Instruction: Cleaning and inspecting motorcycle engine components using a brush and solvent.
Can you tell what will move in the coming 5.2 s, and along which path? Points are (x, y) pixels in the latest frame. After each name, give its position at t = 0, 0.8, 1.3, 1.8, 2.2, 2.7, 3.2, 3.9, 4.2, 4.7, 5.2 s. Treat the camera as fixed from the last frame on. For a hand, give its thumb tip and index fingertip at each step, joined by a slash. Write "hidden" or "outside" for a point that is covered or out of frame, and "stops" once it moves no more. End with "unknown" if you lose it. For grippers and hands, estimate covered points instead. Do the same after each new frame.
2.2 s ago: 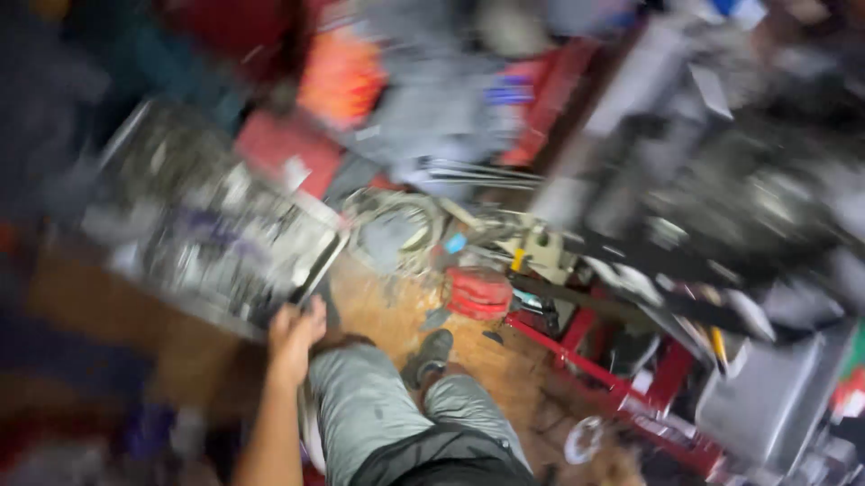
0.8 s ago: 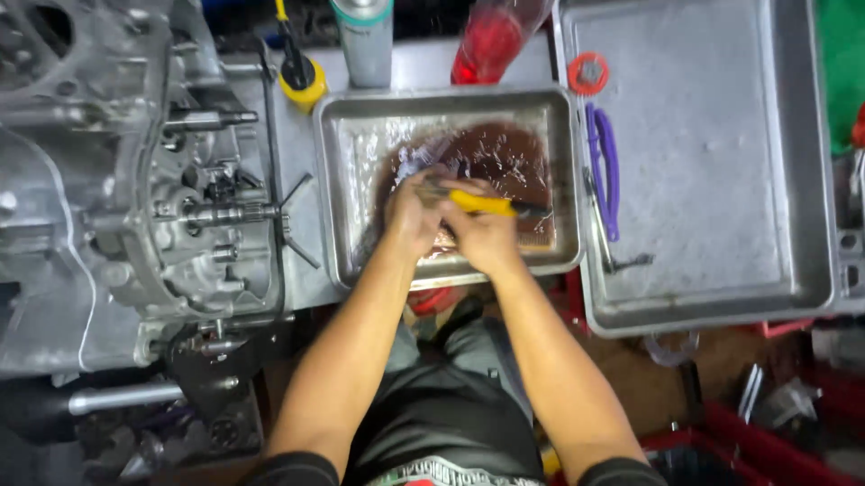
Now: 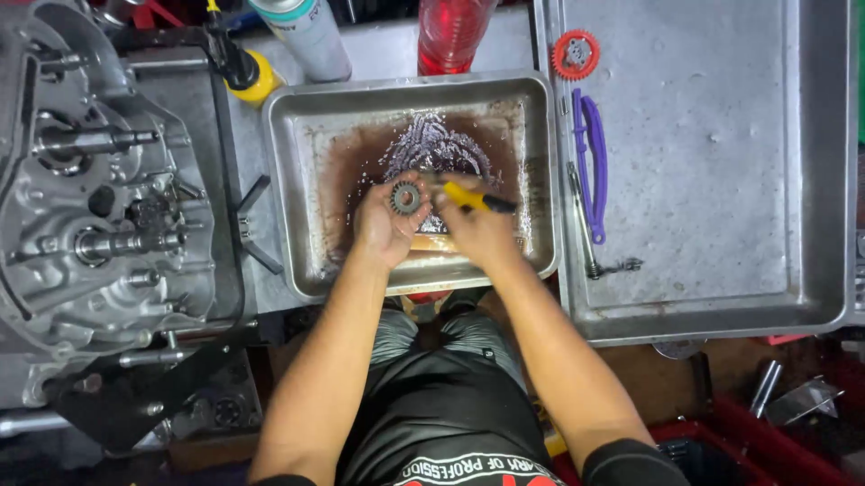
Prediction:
small metal gear: (406, 198) (407, 204) (416, 212) stops
yellow-handled paintbrush: (466, 196) (456, 205) (483, 205) (459, 210) (464, 220) (468, 204) (452, 225) (467, 202) (432, 227) (439, 226) (463, 208)
left hand: (390, 178)/(410, 174) (397, 188)/(415, 177) (429, 231)/(430, 182) (427, 228)/(432, 200) (425, 224)/(428, 193) (426, 222)/(430, 193) (421, 228)/(432, 192) (421, 232)/(428, 194) (414, 228)/(426, 194) (411, 223)/(424, 192) (415, 223)/(426, 186)
right hand: (434, 203)/(440, 190) (435, 207)/(440, 193) (444, 215)/(449, 201) (434, 222)/(441, 205) (445, 226)/(448, 217) (452, 213)/(456, 203) (432, 227)/(443, 214) (455, 213)/(463, 202) (430, 231)/(428, 218) (434, 231)/(436, 219) (454, 213)/(459, 202)

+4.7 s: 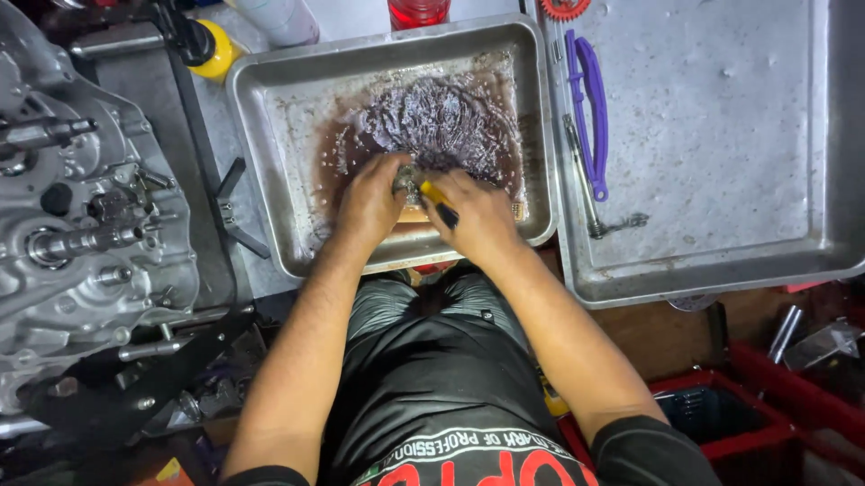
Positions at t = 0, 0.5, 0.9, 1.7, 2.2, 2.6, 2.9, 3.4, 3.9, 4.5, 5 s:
small metal gear: (404, 180) (403, 177) (404, 173) (405, 168) (405, 171) (397, 173) (396, 178) (398, 176) (403, 179) (399, 180) (397, 163)
yellow-handled paintbrush: (431, 194) (456, 174) (469, 156) (457, 171) (425, 202) (453, 172) (426, 181) (456, 162) (465, 161) (451, 162) (450, 180)
left hand: (399, 195)/(409, 161) (402, 195)/(410, 154) (412, 150)/(410, 151) (403, 135)/(418, 140) (384, 137)/(407, 146) (386, 146)/(403, 148) (389, 147)/(406, 144) (393, 154)/(410, 146) (388, 153)/(409, 152) (382, 145)/(408, 157) (378, 140)/(407, 137)
right hand: (422, 203)/(422, 190) (442, 183)/(447, 170) (441, 162)/(466, 183) (429, 179)/(439, 165) (414, 196)/(423, 186) (442, 178)/(453, 166) (416, 193)/(418, 179) (447, 175)/(450, 162) (444, 171)/(455, 156) (439, 172)/(447, 153) (429, 188)/(441, 178)

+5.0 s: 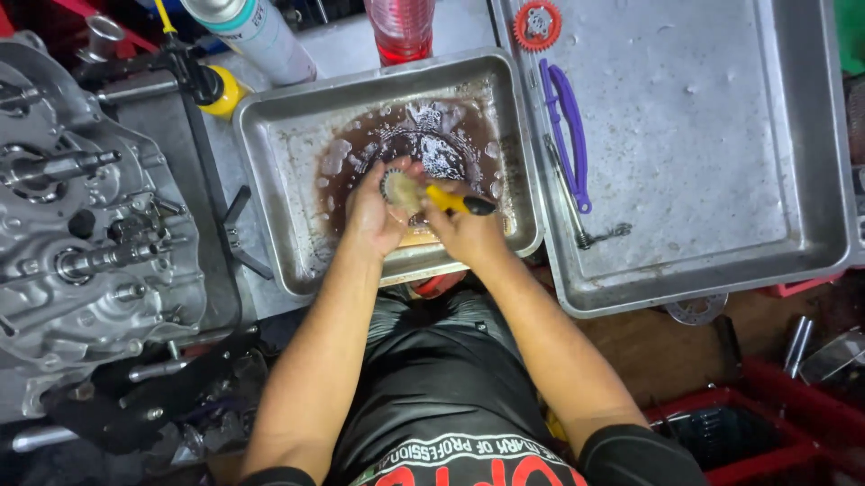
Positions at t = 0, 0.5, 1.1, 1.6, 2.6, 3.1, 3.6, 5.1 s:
yellow-handled paintbrush: (442, 198) (430, 200) (437, 205) (457, 179) (441, 196) (451, 196) (467, 190) (471, 184)
left hand: (376, 166)/(403, 162) (389, 171)/(401, 169) (384, 161)/(396, 167) (386, 154)/(386, 164) (378, 160)/(391, 174) (381, 166)/(384, 172) (374, 162)/(383, 175) (386, 162)/(403, 164)
right hand: (422, 206)/(434, 197) (418, 201)/(429, 188) (417, 201)/(420, 186) (445, 187)/(455, 179) (425, 196)/(435, 191) (416, 198)/(429, 188) (440, 186)/(456, 175) (442, 184)/(451, 174)

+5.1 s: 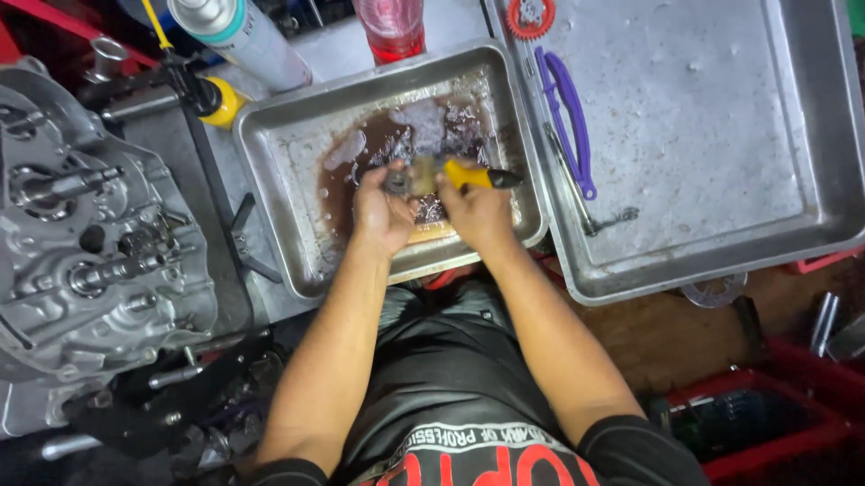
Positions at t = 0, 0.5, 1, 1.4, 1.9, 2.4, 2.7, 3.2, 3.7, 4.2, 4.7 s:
yellow-handled paintbrush: (464, 175) (419, 177) (448, 198) (430, 208) (440, 213) (459, 175) (479, 164) (452, 176) (442, 187) (512, 252) (512, 252)
plastic bottle of red solvent: (391, 27) (391, 27) (391, 27) (391, 27) (391, 27) (391, 27) (391, 27) (391, 27) (391, 27) (391, 27) outside
left hand: (377, 161)/(395, 161) (387, 160)/(402, 158) (388, 169)/(394, 171) (396, 165)/(410, 162) (400, 159)/(413, 165) (392, 161)/(401, 162) (396, 154)/(406, 164) (395, 153)/(402, 163) (395, 155)/(403, 155) (398, 181)/(399, 163) (398, 155)/(408, 143)
right hand: (434, 179)/(443, 167) (412, 191)/(417, 174) (423, 192)/(422, 178) (416, 206)/(414, 191) (420, 203)/(418, 187) (429, 186)/(438, 170) (445, 177)/(461, 182) (422, 189)/(428, 179) (419, 195)/(424, 180) (471, 124)/(501, 49) (371, 64)/outside

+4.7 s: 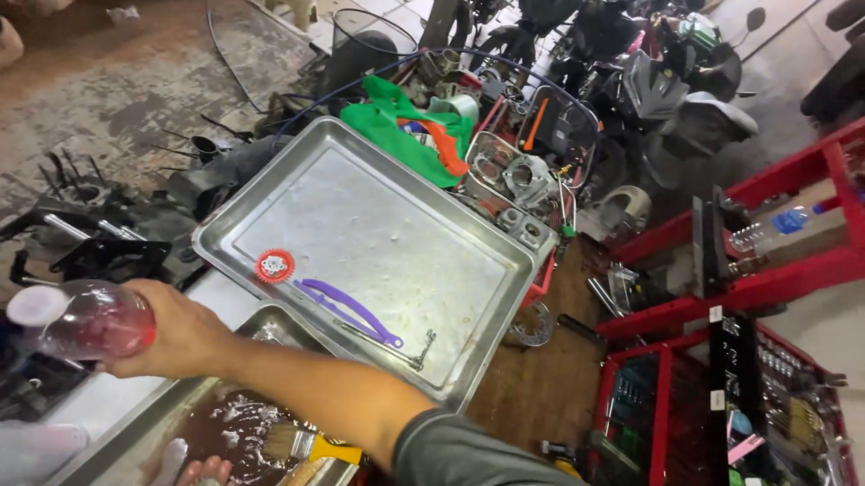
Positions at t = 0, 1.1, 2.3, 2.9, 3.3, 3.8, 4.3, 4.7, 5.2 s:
small metal gear: hidden (249, 396) (243, 393) (248, 395) (256, 390) (249, 387) (169, 433) outside (214, 454)
plastic bottle of red solvent: (89, 321) (345, 329) (367, 324) (370, 322) (371, 320) (349, 329) (189, 259) (90, 315) (163, 284)
left hand: (207, 425)/(214, 407) (238, 380)/(252, 374) (263, 387)/(248, 374) (246, 386)/(253, 364) (247, 380)/(246, 373) (242, 374)/(235, 366) (184, 436)/(163, 413) outside/(144, 482) (190, 469)/(178, 456)
right hand: (119, 378)/(130, 294) (345, 330)/(313, 328) (362, 333)/(329, 320) (363, 329)/(330, 318) (363, 327)/(332, 318) (368, 338)/(328, 308) (191, 302)/(198, 231) (81, 357)/(92, 280) (343, 331)/(355, 275)

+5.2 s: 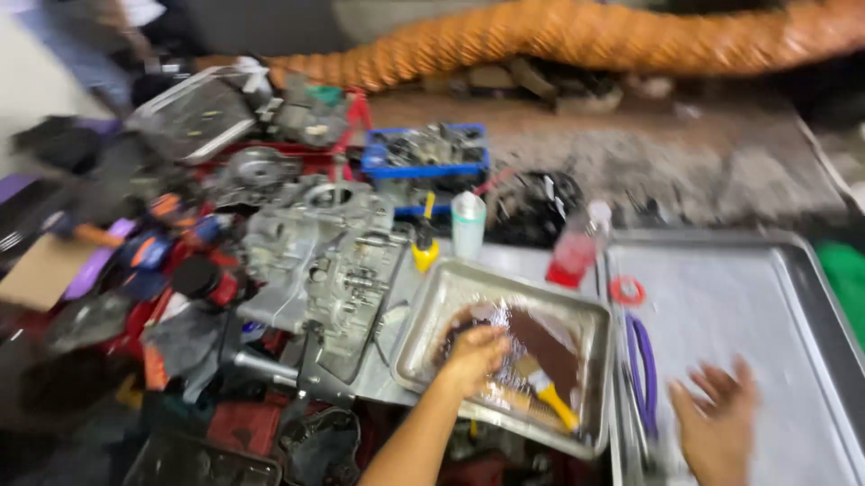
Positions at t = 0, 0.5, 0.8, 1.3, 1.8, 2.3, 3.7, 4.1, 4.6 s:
small metal gear: (525, 351) (587, 376) outside outside outside outside hidden hidden outside
left hand: (505, 343)/(503, 332) (585, 359)/(596, 365) outside outside outside outside outside outside outside
right hand: (672, 390)/(735, 367) outside outside outside outside outside outside outside outside

